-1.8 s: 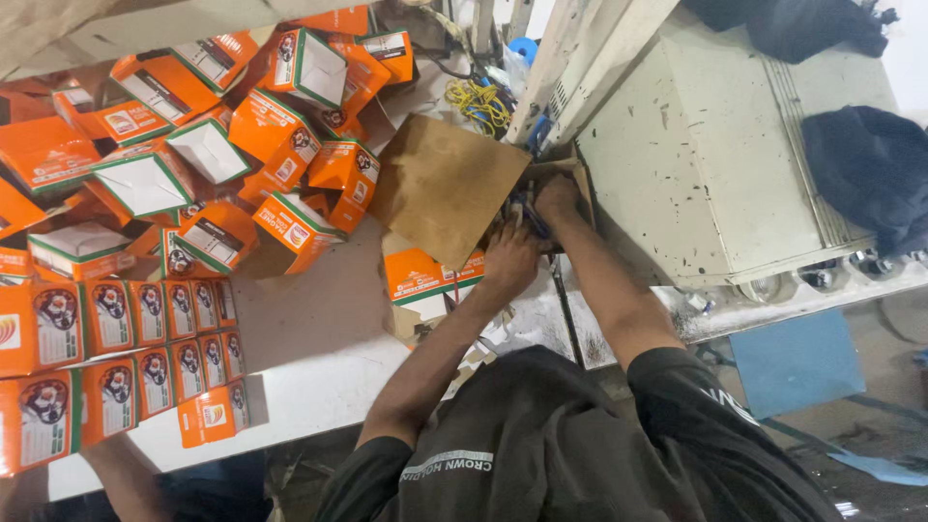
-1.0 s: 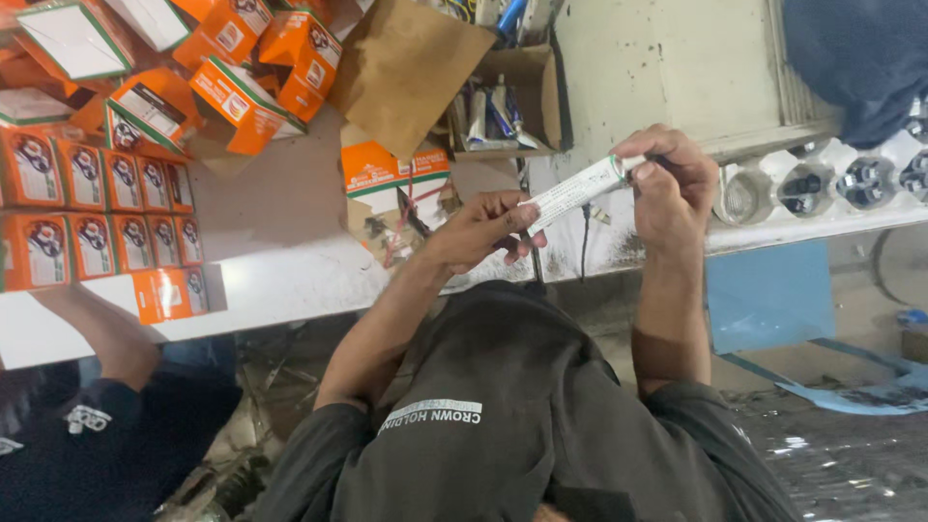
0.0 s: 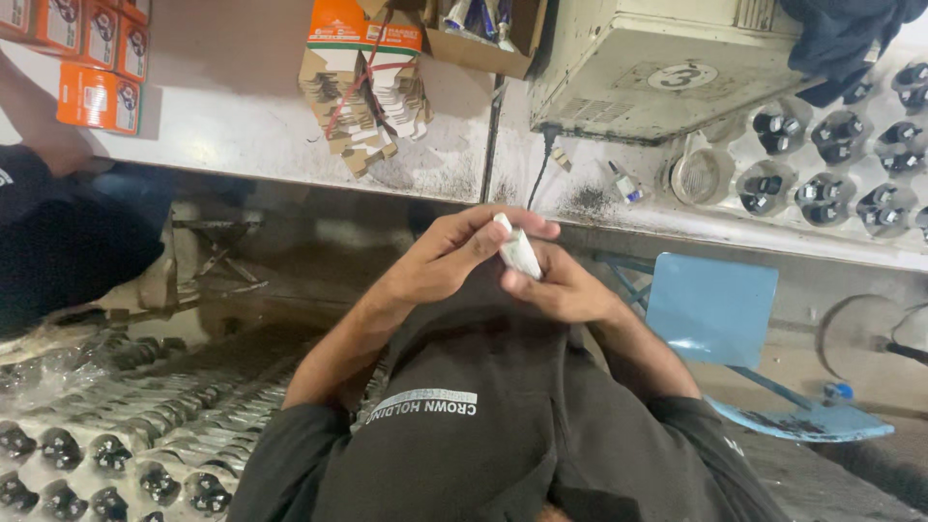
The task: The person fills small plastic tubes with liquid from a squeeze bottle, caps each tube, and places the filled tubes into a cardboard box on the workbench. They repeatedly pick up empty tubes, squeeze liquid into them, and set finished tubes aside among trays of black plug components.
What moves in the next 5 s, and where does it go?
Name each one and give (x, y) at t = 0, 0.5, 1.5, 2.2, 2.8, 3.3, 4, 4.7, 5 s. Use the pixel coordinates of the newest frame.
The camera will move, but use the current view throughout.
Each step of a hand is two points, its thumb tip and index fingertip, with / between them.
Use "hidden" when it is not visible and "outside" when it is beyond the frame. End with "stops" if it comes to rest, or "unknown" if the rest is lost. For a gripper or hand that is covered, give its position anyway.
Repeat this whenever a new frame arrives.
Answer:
white and blue glue tube: (519, 252) (513, 228) (442, 194) (384, 86) (421, 86) (418, 94) (427, 105) (434, 137) (439, 126)
pointed clear plastic nozzle: hidden hidden (497, 154) (490, 118) (432, 58) (432, 69) (446, 97) (453, 139) (466, 123)
left hand: (500, 225)/(539, 223) (483, 195)/(485, 198) (446, 173)/(451, 184) (412, 88)/(405, 103) (444, 99)/(433, 97) (435, 101)/(418, 92) (424, 112)/(417, 92) (422, 144)/(423, 132) (436, 138)/(439, 123)
right hand: (507, 284)/(497, 283) (530, 251)/(532, 218) (482, 148)/(485, 135) (479, 116)/(477, 113) (443, 69)/(444, 52) (450, 77)/(445, 55) (449, 108)/(457, 93) (452, 141)/(461, 146) (464, 126)/(479, 129)

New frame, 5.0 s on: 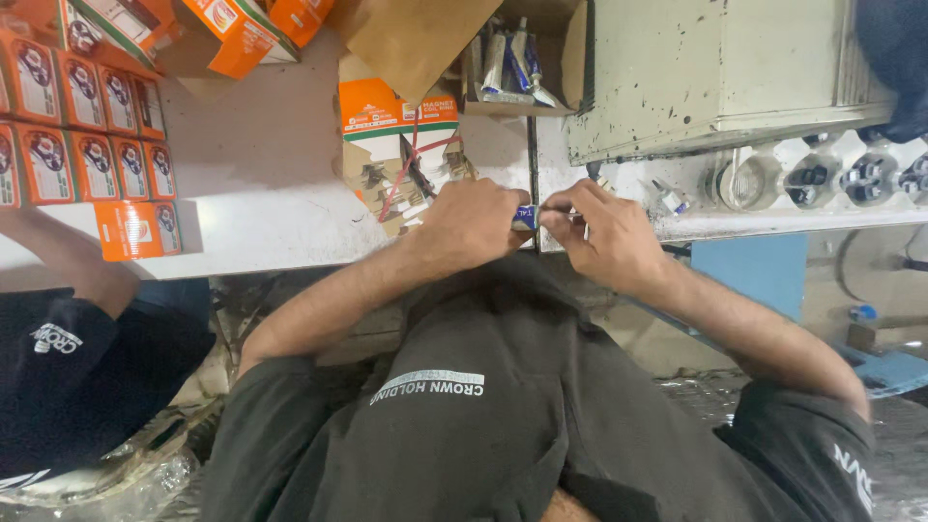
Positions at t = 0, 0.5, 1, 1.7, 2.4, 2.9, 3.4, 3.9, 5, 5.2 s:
pointed clear plastic nozzle: (551, 212) hidden hidden hidden (555, 201) (532, 185) (544, 232) hidden hidden (549, 211)
left hand: (524, 232)/(519, 212) (529, 233)/(516, 213) (520, 212)/(512, 201) (521, 221)/(511, 202) (552, 235)/(554, 211) (544, 219)/(531, 205) (537, 257)/(518, 248) (516, 254)/(510, 230) (524, 242)/(518, 213) (518, 234)/(504, 204)
right hand: (553, 218)/(563, 214) (547, 206)/(564, 226) (551, 200)/(561, 240) (544, 205)/(560, 211) (563, 217)/(563, 203) (562, 196)/(567, 162) (556, 245)/(552, 225) (533, 234)/(552, 241) (541, 225)/(554, 226) (585, 196)/(562, 204)

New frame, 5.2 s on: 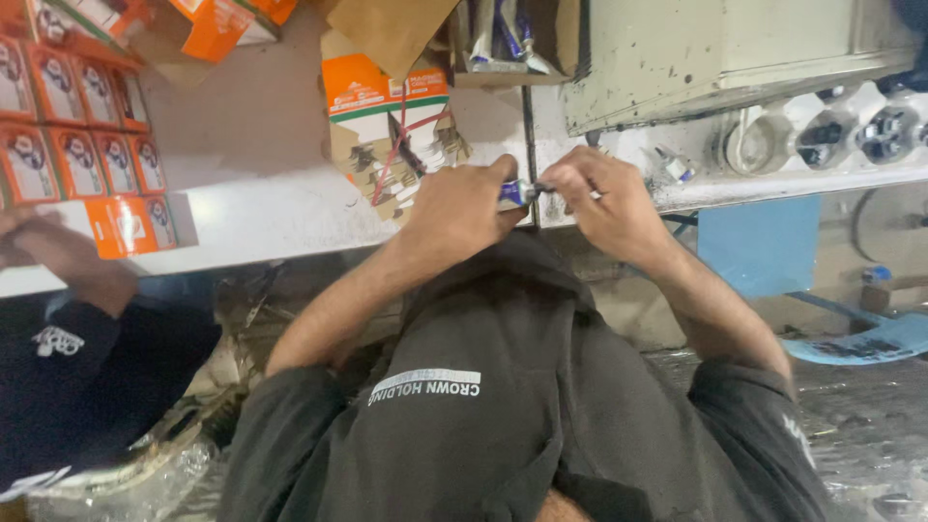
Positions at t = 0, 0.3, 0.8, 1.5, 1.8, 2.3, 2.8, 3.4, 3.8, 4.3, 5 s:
white and blue glue tube: (512, 191) (455, 189) (469, 169) (556, 177) (592, 193) (632, 194) (620, 202) (654, 207) (658, 211) (650, 194) (614, 210)
pointed clear plastic nozzle: (544, 187) (464, 167) (472, 158) (487, 144) (526, 168) (580, 155) (599, 152) (665, 155) (681, 172) (665, 136) (605, 143)
dark navy cloth: (920, 1) (920, 1) outside outside stops
left hand: (513, 212)/(497, 182) (475, 197)/(457, 173) (473, 177)/(472, 150) (587, 199)/(580, 174) (626, 214)/(615, 187) (668, 223)/(652, 194) (660, 241)/(647, 216) (648, 251)/(643, 230) (643, 250)/(648, 240) (647, 237)/(638, 232) (631, 178)/(639, 183)
right hand: (580, 168)/(558, 178) (841, 128)/(712, 116) outside (605, 202)/(606, 185) (639, 210)/(633, 197) (651, 231)/(657, 206) (634, 243)/(640, 229) (647, 242)/(638, 223) (648, 233)/(648, 218) (654, 226)/(651, 210) (639, 264)/(625, 256)

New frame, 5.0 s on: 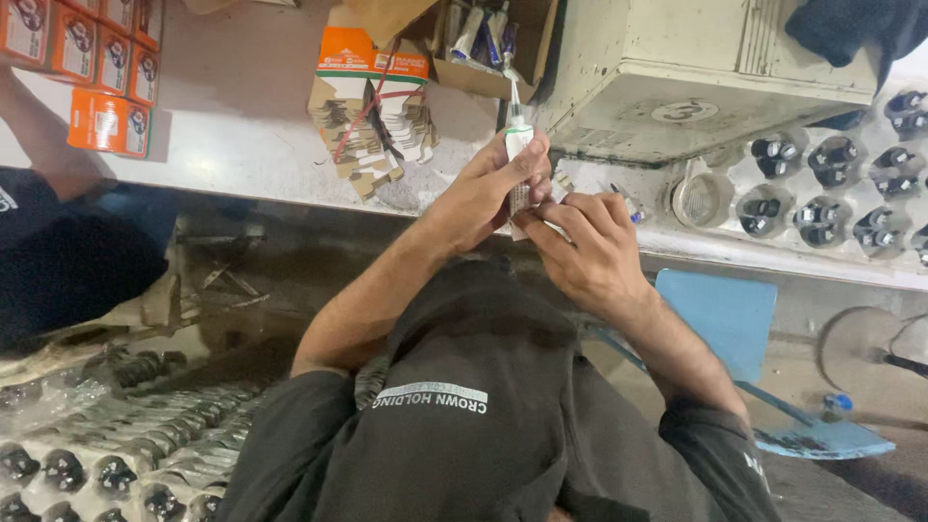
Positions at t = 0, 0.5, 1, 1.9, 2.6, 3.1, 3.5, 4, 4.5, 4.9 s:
white and blue glue tube: (519, 171) (528, 212) (535, 221) (505, 34) (514, 32) (519, 31) (533, 11) stops
pointed clear plastic nozzle: (515, 99) (492, 149) (513, 161) (498, 1) hidden hidden hidden hidden hidden hidden
left hand: (531, 134)/(545, 151) (536, 203)/(551, 194) (553, 226)/(561, 210) (450, 130)/(446, 119) (473, 96)/(470, 77) (464, 63)/(466, 45) (499, 84)/(500, 85) (475, 40)/(466, 39) (510, 103)/(507, 94) (468, 116)/(458, 95)
right hand: (541, 240)/(521, 216) (563, 266)/(550, 218) (573, 271)/(554, 224) (505, 56)/(520, 49) (458, 42)/(515, 4) (502, 53)/(541, 27) (542, 23)/(561, 1) (534, 67)/(547, 46) (501, 6)/(505, 4) (469, 19)/(467, 8)

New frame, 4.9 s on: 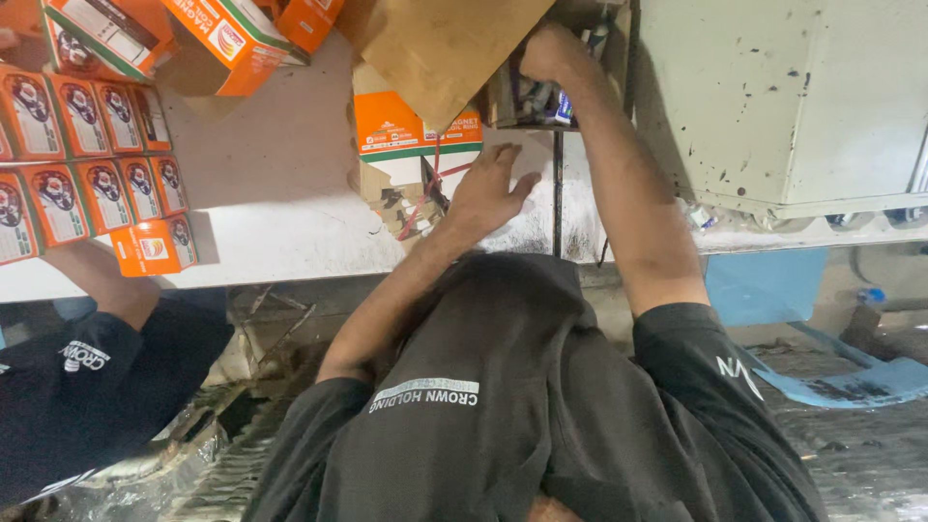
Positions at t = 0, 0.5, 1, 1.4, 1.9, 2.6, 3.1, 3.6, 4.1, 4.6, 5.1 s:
white and blue glue tube: hidden (547, 63) (575, 84) (536, 211) (616, 383) (630, 343) (639, 322) (499, 247) (481, 203) (474, 214) (557, 233)
pointed clear plastic nozzle: hidden hidden hidden hidden hidden hidden hidden hidden hidden (568, 185) (633, 251)
small white tube cap: hidden hidden (520, 82) (496, 177) (610, 368) hidden hidden hidden hidden hidden hidden
left hand: (537, 176)/(517, 146) (534, 146)/(518, 120) (532, 115)/(509, 91) (539, 223)/(543, 200) (615, 368)/(640, 365) (557, 280)/(561, 272) (558, 266)/(544, 264) (516, 249)/(512, 255) (506, 211)/(492, 172) (513, 212)/(494, 226) (600, 235)/(564, 248)
right hand: (512, 46)/(504, 28) (537, 58)/(552, 56) (603, 90)/(604, 81) (565, 238)/(566, 221) (611, 395)/(582, 393) (636, 355)/(645, 345) (628, 330)/(645, 329) (569, 143)/(577, 133) (570, 137)/(577, 130) (550, 181)/(564, 176) (622, 269)/(639, 257)

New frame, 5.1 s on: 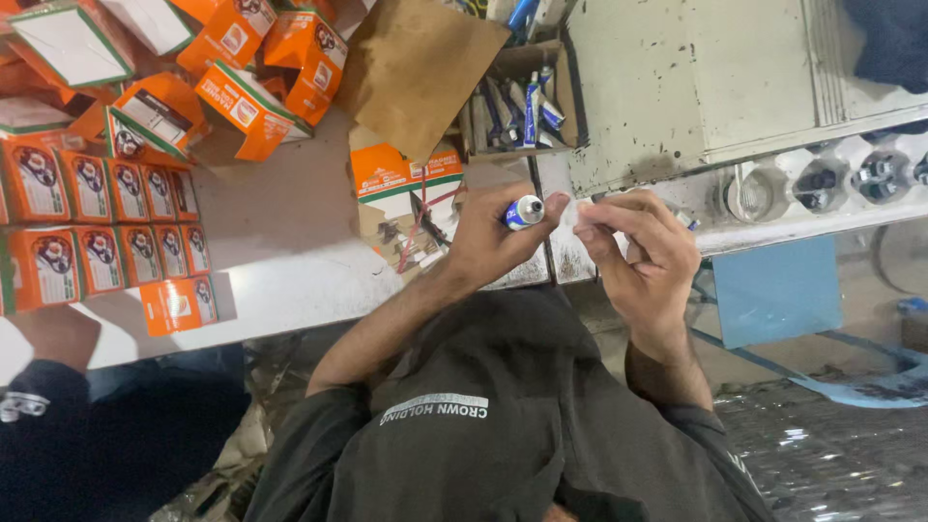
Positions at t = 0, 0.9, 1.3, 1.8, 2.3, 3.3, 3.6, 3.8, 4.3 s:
white and blue glue tube: (522, 213) (520, 221) (519, 230) (528, 244) (532, 255) (526, 279) (538, 252) (544, 260) (595, 262)
pointed clear plastic nozzle: (584, 207) (542, 217) (542, 229) (545, 241) (549, 252) hidden hidden hidden hidden
left hand: (559, 207)/(532, 227) (532, 230)/(518, 218) (526, 237)/(519, 214) (518, 248)/(509, 240) (527, 259)/(518, 249) (526, 301)/(515, 284) (521, 246)/(515, 244) (535, 265)/(524, 259) (593, 271)/(582, 266)
right hand: (580, 227)/(590, 209) (555, 225)/(551, 209) (546, 234)/(547, 222) (547, 236)/(554, 265) (549, 250)/(561, 260) (537, 281)/(546, 274) (550, 235)/(555, 268) (563, 240)/(567, 261) (620, 247)/(623, 271)

